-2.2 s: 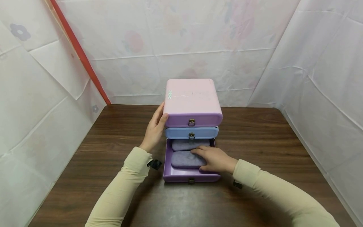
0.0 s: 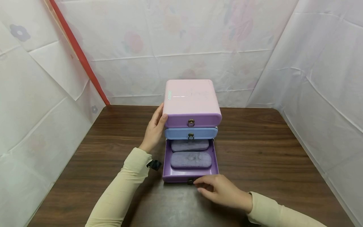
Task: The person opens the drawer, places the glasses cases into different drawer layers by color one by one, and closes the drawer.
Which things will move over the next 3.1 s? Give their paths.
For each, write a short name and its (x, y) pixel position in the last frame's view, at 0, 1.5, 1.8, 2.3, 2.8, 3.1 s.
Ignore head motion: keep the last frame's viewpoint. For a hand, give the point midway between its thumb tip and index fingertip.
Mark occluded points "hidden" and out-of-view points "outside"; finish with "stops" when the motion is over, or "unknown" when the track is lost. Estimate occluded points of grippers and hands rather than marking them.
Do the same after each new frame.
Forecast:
purple drawer with ring pull: (191, 173) (191, 173) (191, 173) (191, 173) (191, 166) (191, 160)
purple glasses case: (191, 160) (191, 160) (191, 160) (191, 160) (191, 155) (191, 149)
right hand: (191, 188) (189, 189) (185, 188) (184, 187) (184, 179) (184, 172)

